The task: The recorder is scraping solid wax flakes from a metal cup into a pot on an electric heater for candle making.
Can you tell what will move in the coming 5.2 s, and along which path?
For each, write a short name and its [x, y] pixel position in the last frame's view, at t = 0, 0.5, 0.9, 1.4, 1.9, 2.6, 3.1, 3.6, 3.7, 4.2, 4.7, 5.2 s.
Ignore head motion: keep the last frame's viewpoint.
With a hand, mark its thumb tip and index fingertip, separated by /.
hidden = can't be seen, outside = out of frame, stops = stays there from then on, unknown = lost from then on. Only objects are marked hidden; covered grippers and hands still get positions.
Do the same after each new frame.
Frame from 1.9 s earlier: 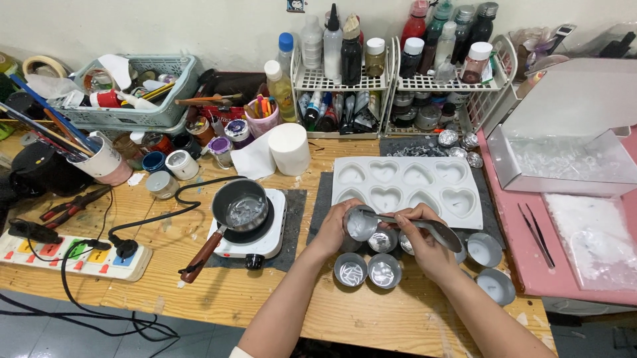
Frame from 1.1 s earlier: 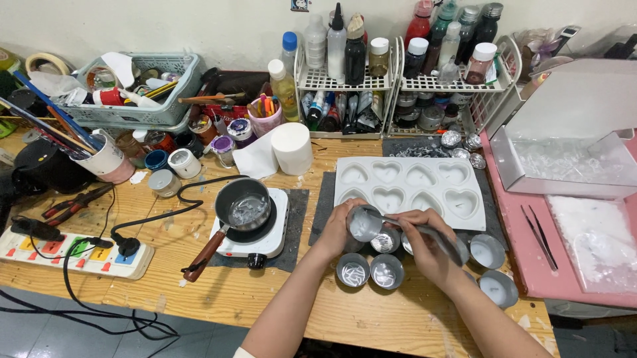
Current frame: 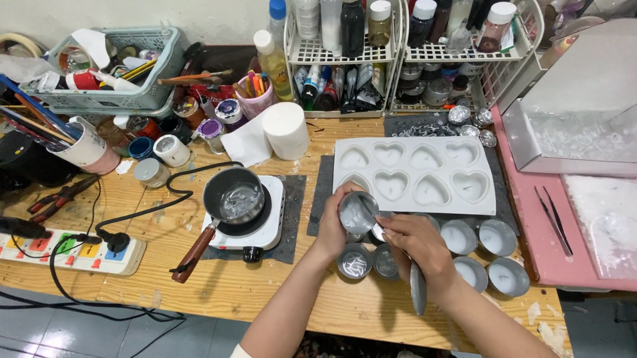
small metal cup with wax: [358, 213] [361, 218] [361, 217] [361, 218] [360, 216] [365, 202] [360, 209] [360, 222] [361, 222] [356, 211] [355, 216] [362, 209]
metal spoon: [405, 254] [428, 229] [427, 229] [428, 230] [414, 253] [413, 240] [409, 245] [428, 223] [430, 217] [389, 263] [473, 209] [472, 208]
left hand: [339, 188]/[364, 201] [344, 189]/[367, 206] [344, 189]/[365, 204] [345, 189]/[365, 204] [344, 188]/[364, 205] [338, 185]/[367, 187] [338, 187]/[366, 197] [351, 195]/[369, 213] [351, 194]/[371, 208] [334, 186]/[363, 199] [329, 194]/[366, 200] [336, 203]/[363, 186]
right hand: [385, 238]/[388, 233] [407, 221]/[412, 223] [407, 221]/[413, 226] [408, 223]/[415, 227] [395, 241]/[400, 236] [395, 227]/[396, 220] [391, 229]/[390, 225] [405, 218]/[402, 215] [404, 217]/[401, 214] [381, 252]/[378, 243] [481, 205]/[467, 199] [483, 200]/[464, 208]

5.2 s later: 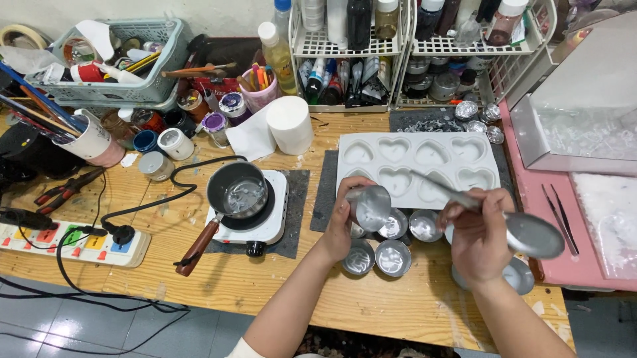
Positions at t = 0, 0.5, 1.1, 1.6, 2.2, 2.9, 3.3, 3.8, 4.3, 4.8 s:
small metal cup with wax: [369, 208] [359, 210] [363, 199] [375, 205] [373, 214] [374, 203] [369, 205] [368, 203] [382, 213] [378, 219]
metal spoon: [482, 208] [420, 252] [429, 235] [428, 227] [443, 220] [427, 227] [427, 228] [428, 224] [433, 224] [441, 213]
left hand: [343, 201]/[370, 184] [332, 188]/[364, 188] [344, 183]/[373, 211] [353, 184]/[379, 195] [355, 189]/[381, 195] [363, 192]/[371, 181] [356, 200]/[361, 183] [354, 195]/[366, 185] [399, 233]/[381, 189] [393, 239]/[385, 202]
right hand: [494, 200]/[473, 207] [407, 240]/[401, 232] [411, 232]/[407, 217] [415, 222]/[411, 214] [419, 219]/[415, 216] [412, 222]/[407, 209] [407, 223]/[406, 215] [411, 216]/[406, 204] [415, 216]/[417, 209] [423, 211]/[422, 212]

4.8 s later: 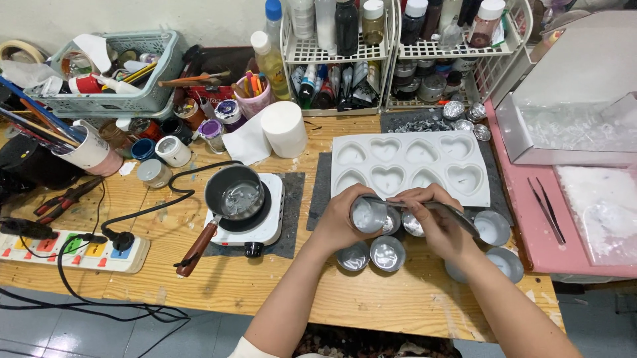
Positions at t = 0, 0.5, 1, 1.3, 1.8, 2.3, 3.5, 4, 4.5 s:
small metal cup with wax: [368, 214] [369, 213] [369, 213] [364, 211] [364, 202] [366, 197] [365, 188] [342, 193] [348, 204]
metal spoon: [428, 205] [430, 199] [430, 198] [436, 199] [441, 202] [442, 200] [417, 190] [380, 192] [382, 196]
left hand: [383, 232]/[375, 197] [382, 233]/[378, 196] [380, 233]/[377, 196] [380, 232]/[376, 197] [381, 214]/[370, 183] [365, 194]/[368, 179] [372, 201]/[360, 167] [338, 188]/[338, 176] [338, 194]/[344, 191]
right hand: [411, 204]/[410, 205] [414, 197]/[416, 200] [418, 195]/[418, 198] [422, 197]/[419, 200] [427, 200]/[430, 198] [431, 196]/[432, 195] [398, 191]/[402, 185] [373, 192]/[369, 180] [373, 196]/[361, 186]

